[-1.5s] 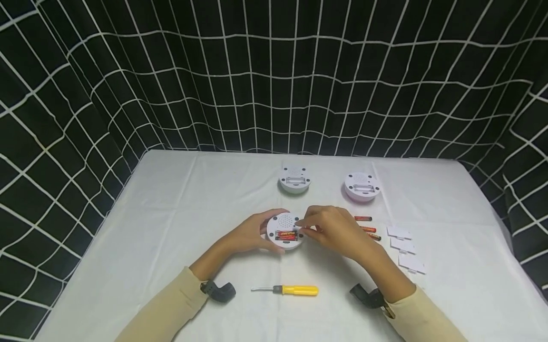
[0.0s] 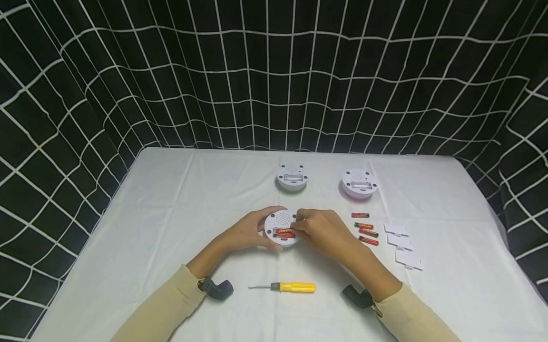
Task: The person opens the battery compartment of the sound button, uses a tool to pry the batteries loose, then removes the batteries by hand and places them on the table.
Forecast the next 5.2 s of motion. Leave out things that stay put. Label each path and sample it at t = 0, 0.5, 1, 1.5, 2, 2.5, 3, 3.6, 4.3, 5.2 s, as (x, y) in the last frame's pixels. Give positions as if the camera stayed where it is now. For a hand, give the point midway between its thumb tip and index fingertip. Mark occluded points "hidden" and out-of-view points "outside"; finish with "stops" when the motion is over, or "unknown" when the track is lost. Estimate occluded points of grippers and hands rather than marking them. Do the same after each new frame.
red battery: (284, 231) (285, 231) (285, 231) (285, 230) (286, 230) (289, 230) (294, 221) (327, 227) (361, 239) (372, 250)
right hand: (304, 225) (304, 225) (305, 224) (304, 225) (304, 225) (306, 223) (312, 218) (344, 223) (374, 234) (382, 244)

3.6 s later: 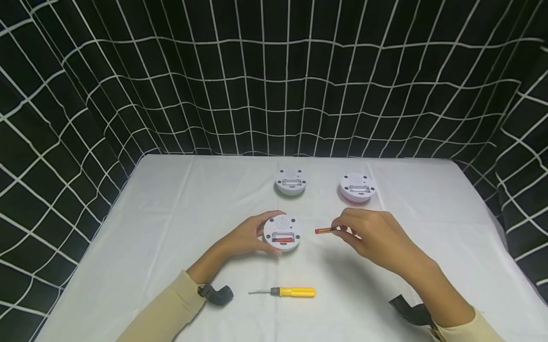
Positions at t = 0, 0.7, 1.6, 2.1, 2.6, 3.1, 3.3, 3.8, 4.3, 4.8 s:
red battery: (325, 230) (359, 242) (370, 253) stops
right hand: (341, 226) (372, 237) (381, 246) (381, 249) (379, 251) (379, 244) (372, 239) (344, 233) (321, 232) (306, 233)

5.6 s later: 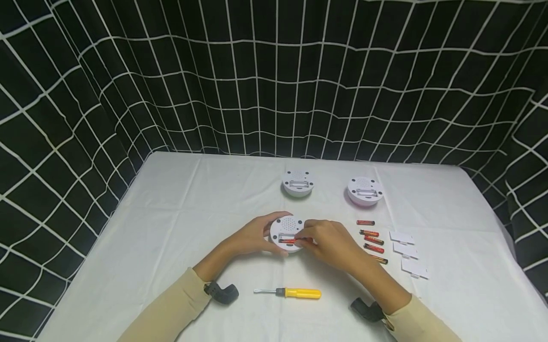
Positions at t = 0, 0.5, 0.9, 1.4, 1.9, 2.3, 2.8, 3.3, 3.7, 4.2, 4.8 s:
red battery: (289, 241) (289, 241) (296, 242) (304, 245) (315, 246) (325, 250) (334, 256) (342, 260) (351, 262) (363, 266) (372, 266)
right hand: (306, 236) (306, 235) (313, 236) (320, 240) (332, 242) (341, 247) (350, 252) (358, 256) (367, 257) (377, 261) (386, 261)

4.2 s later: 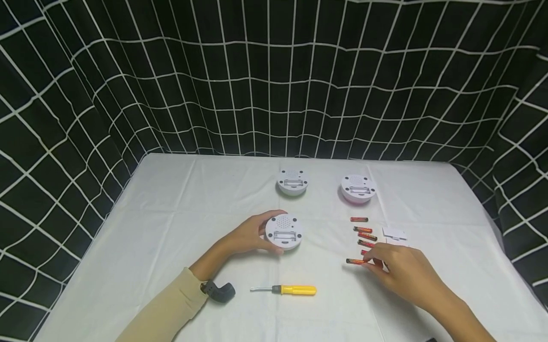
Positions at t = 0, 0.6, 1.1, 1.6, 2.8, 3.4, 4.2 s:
red battery: (356, 261) (365, 261) (369, 262) (374, 266) hidden hidden (377, 267)
right hand: (370, 256) (379, 256) (380, 257) (384, 262) (347, 241) (320, 232) (305, 230)

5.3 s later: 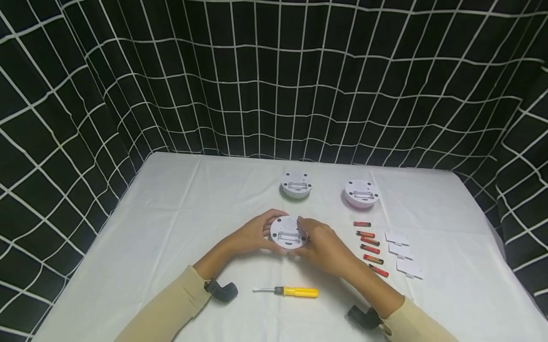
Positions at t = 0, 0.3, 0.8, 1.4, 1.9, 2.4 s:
round white sound button: (289, 232) (287, 228) (279, 212) (260, 184) (253, 178) (252, 179)
left hand: (297, 227) (296, 223) (287, 209) (270, 183) (264, 178) (264, 179)
right hand: (305, 229) (304, 224) (295, 210) (278, 187) (273, 185) (273, 186)

